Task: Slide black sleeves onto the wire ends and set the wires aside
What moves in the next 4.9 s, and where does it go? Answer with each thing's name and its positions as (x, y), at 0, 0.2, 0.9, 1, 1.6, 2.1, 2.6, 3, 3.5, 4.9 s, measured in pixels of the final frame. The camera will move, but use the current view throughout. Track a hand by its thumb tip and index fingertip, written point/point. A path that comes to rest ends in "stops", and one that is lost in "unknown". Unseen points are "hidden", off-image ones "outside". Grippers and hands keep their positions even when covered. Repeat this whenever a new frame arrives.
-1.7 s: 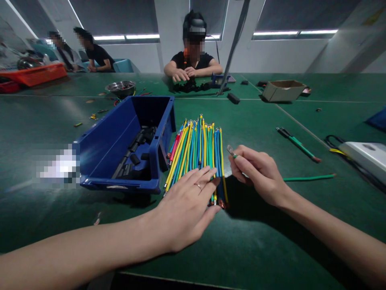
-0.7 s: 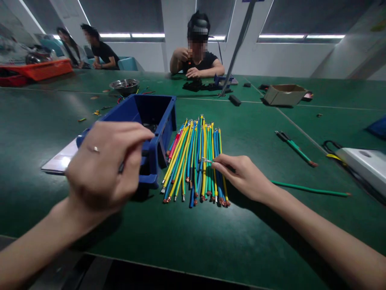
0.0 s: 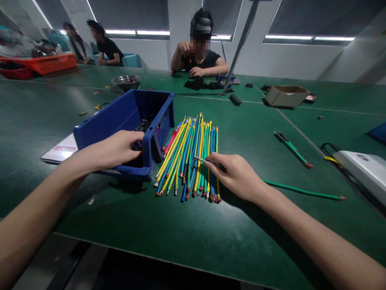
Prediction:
long green-yellow wire with ring terminal: (270, 183) (270, 183) (270, 183) (270, 183) (271, 182) (281, 178) (275, 176) (273, 175) (273, 176) (263, 180)
black sleeve: hidden hidden hidden hidden (185, 154) (207, 170) (200, 162) (195, 154) (194, 154) (201, 162)
left hand: (141, 148)/(147, 156) (145, 148)/(148, 157) (143, 145)/(151, 139) (143, 145)/(149, 141) (172, 148)/(185, 150) (204, 173)/(205, 181) (206, 167)/(199, 171) (196, 155)/(198, 160) (193, 149)/(189, 163) (197, 158)/(193, 174)
right hand: (205, 164)/(209, 171) (205, 164)/(209, 171) (206, 165)/(209, 171) (205, 165)/(209, 171) (207, 163)/(209, 169) (216, 154)/(215, 161) (216, 158)/(215, 162) (216, 159)/(214, 161) (215, 159)/(213, 163) (205, 167)/(200, 162)

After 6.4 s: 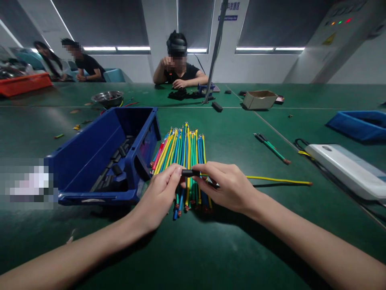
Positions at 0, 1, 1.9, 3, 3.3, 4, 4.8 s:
long green-yellow wire with ring terminal: (249, 177) (251, 178) (252, 178) (261, 178) (260, 179) (256, 177) (257, 183)
black sleeve: (190, 173) (189, 172) (190, 173) (197, 179) (197, 181) (201, 186) (202, 189)
left hand: (182, 168)/(184, 184) (182, 166)/(181, 186) (182, 166)/(179, 187) (189, 173)/(186, 192) (190, 177)/(185, 196) (189, 183)/(188, 201) (192, 184)/(191, 201)
right hand: (195, 177)/(192, 174) (195, 180)/(189, 172) (195, 179)/(193, 171) (211, 181)/(205, 181) (210, 184)/(207, 185) (212, 188)/(206, 186) (207, 195)/(210, 196)

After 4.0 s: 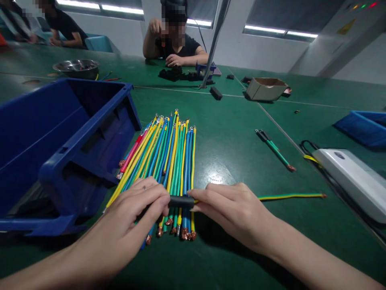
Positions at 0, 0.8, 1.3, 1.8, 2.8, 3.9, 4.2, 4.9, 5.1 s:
long green-yellow wire with ring terminal: (259, 198) (259, 207) (266, 207) (263, 211) (268, 213) (266, 205) (258, 199) (245, 198) (246, 200)
left hand: (165, 197)/(162, 221) (170, 199)/(167, 219) (167, 197)/(160, 224) (168, 197)/(163, 220) (169, 197)/(157, 223) (166, 198)/(156, 223) (166, 196)/(156, 220) (165, 204)/(158, 236) (166, 196)/(159, 226)
right hand: (196, 209)/(190, 200) (187, 221)/(193, 213) (194, 213)/(194, 205) (190, 219)/(195, 212) (195, 213)/(191, 202) (200, 212)/(190, 187) (205, 202)/(204, 197) (208, 198)/(235, 213) (207, 200)/(236, 218)

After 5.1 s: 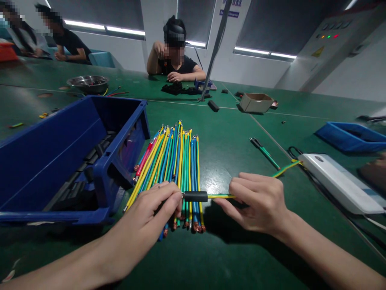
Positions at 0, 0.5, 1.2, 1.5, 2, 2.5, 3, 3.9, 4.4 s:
long green-yellow wire with ring terminal: (246, 192) (253, 191) (252, 185) (246, 185) (257, 164) (262, 175) (277, 194) (258, 179) (255, 179)
black sleeve: (196, 197) (199, 204) (196, 198) (198, 194) (220, 142) (222, 146) (227, 145) (227, 145) (224, 144)
left hand: (182, 191)/(176, 218) (185, 202)/(182, 227) (181, 193)/(176, 224) (181, 191)/(181, 221) (199, 245)/(200, 193) unknown
right hand: (216, 195)/(239, 209) (220, 199)/(240, 202) (226, 196)/(242, 193) (230, 190)/(245, 191) (241, 159)/(251, 167) (249, 167)/(259, 171) (259, 175)/(262, 176) (230, 162)/(233, 156) (222, 151)/(228, 143)

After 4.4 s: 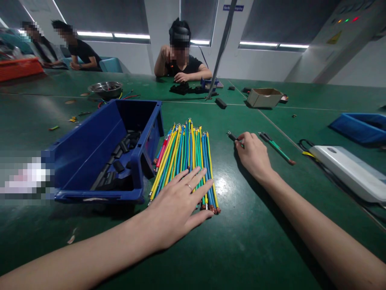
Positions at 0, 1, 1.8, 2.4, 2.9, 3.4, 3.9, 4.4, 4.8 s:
long green-yellow wire with ring terminal: (265, 171) (269, 167) (266, 167) (269, 167) (286, 171) (296, 173) (298, 170) (302, 168) (299, 166)
black sleeve: (233, 139) (243, 138) (241, 138) (242, 137) (250, 138) (262, 138) (263, 137) (269, 136) (267, 136)
left hand: (214, 213)/(213, 183) (214, 214)/(213, 184) (215, 214)/(213, 183) (214, 213)/(213, 183) (214, 213)/(213, 184) (214, 215)/(212, 184) (214, 212)/(213, 183) (214, 214)/(213, 184) (214, 214)/(200, 170)
right hand: (232, 145)/(237, 138) (242, 143)/(247, 138) (241, 143)/(245, 138) (245, 144)/(252, 139) (269, 150)/(273, 144) (283, 154)/(292, 151) (269, 149)/(275, 143) (273, 145)/(278, 138) (246, 142)/(248, 135)

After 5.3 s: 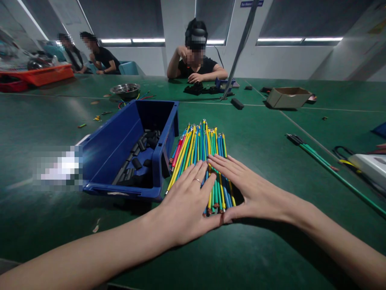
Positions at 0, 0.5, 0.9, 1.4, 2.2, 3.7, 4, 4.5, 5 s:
short yellow-green wire with terminal: hidden hidden hidden hidden (211, 159) (219, 160) (221, 157) (230, 152) (239, 144)
left hand: (229, 218)/(213, 174) (223, 216)/(212, 190) (230, 224)/(216, 183) (221, 217)/(216, 176) (224, 210)/(217, 182) (229, 203)/(235, 185) (230, 207)/(232, 189) (224, 203)/(230, 189) (232, 218)/(227, 186)
right hand: (223, 226)/(208, 161) (221, 225)/(206, 166) (219, 219)/(206, 168) (221, 224)/(210, 164) (220, 212)/(209, 166) (225, 182)/(213, 158) (223, 188)/(216, 162) (233, 167)/(225, 156) (236, 159)/(233, 143)

